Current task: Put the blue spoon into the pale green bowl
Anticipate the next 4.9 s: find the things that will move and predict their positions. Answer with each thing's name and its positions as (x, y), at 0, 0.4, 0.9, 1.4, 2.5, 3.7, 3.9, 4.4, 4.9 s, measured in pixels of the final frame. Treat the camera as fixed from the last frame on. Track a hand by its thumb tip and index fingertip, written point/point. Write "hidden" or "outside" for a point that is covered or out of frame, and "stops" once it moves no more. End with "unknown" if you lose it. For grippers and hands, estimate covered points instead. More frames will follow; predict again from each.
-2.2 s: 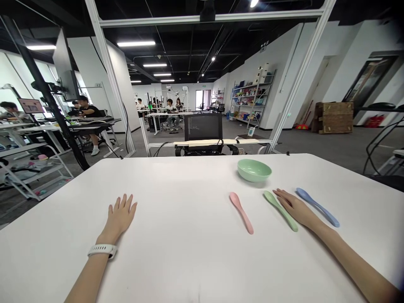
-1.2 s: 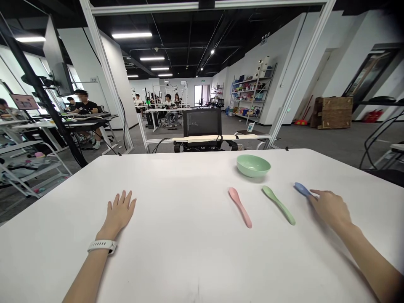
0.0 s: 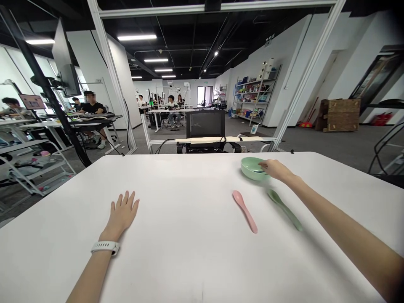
blue spoon: (265, 170) (267, 172) (267, 172) (261, 171) (317, 202) (324, 205) stops
green spoon: (285, 209) (285, 209) (285, 209) (285, 209) (285, 209) (278, 205) (280, 202) (273, 190) (254, 200)
pink spoon: (245, 210) (245, 210) (245, 210) (245, 210) (245, 210) (245, 210) (245, 210) (245, 210) (247, 190)

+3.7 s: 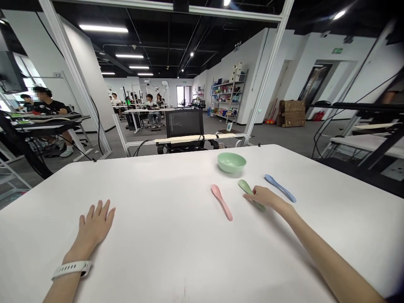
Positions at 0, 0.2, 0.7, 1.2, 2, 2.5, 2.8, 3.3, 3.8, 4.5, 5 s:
green spoon: (250, 194) (251, 190) (245, 181) (230, 191) (249, 191) (218, 195) (217, 196) (216, 198) (216, 198) (216, 197) (218, 203)
pink spoon: (222, 201) (222, 201) (222, 201) (224, 183) (244, 185) (252, 196) stops
right hand: (245, 194)/(254, 198) (248, 193)/(254, 196) (246, 186)/(247, 189) (231, 196)/(233, 199) (249, 193)/(253, 196) (221, 196)/(222, 200) (217, 198)/(221, 203) (221, 201)/(220, 205) (219, 200)/(220, 205) (219, 198)/(220, 206) (221, 194)/(223, 200)

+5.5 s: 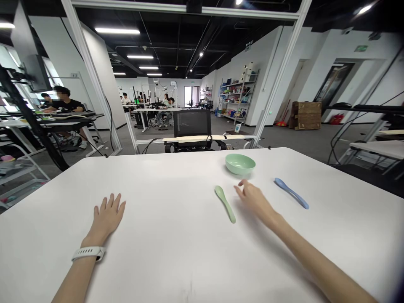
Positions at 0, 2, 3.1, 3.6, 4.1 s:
blue spoon: (292, 192) (291, 184) (249, 167) stops

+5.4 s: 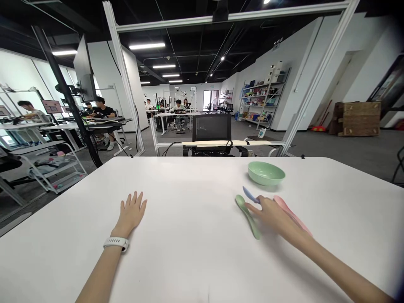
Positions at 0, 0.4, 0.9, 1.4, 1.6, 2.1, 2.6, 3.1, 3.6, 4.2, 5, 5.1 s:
blue spoon: (255, 199) (254, 205) (329, 211) (317, 200) (270, 205) (253, 212) (251, 211) (250, 211) (251, 214) stops
green spoon: (248, 216) (248, 197) (321, 208) (315, 205) (334, 216) (334, 216) (334, 216) (334, 216) (334, 216) (324, 209) stops
right hand: (247, 202)/(254, 209) (255, 207)/(258, 211) (322, 208)/(331, 214) (310, 201)/(311, 202) (268, 206)/(270, 209) (251, 212)/(259, 221) (251, 214)/(251, 221) (251, 213)/(250, 221) (266, 199)/(266, 202) (321, 211)/(327, 215) (324, 211)/(327, 215) (325, 211)/(327, 215)

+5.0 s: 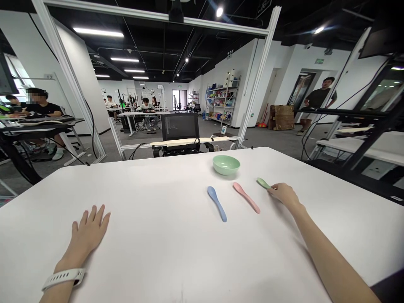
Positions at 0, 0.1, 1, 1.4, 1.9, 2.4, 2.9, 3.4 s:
right hand: (267, 188)/(268, 191) (267, 189)/(269, 191) (221, 201)/(216, 189) (218, 216)/(210, 198) (223, 199)/(217, 187) (251, 181)/(243, 177) (208, 203)/(209, 189) (204, 203)/(204, 190)

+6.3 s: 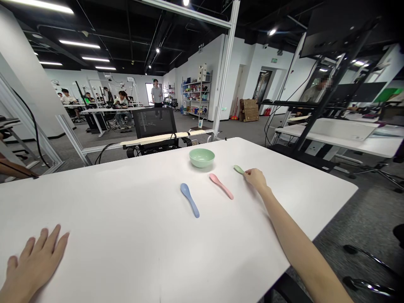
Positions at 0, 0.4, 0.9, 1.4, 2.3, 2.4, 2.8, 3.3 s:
blue spoon: (190, 199) (190, 199) (190, 199) (190, 199) (190, 199) (190, 199) (196, 186) (201, 158)
right hand: (243, 174)/(243, 175) (241, 173)/(244, 174) (243, 170)/(243, 168) (223, 175)/(217, 172) (205, 176)/(204, 174) (191, 188)/(193, 184) (195, 185)/(192, 181) (203, 157)/(203, 153)

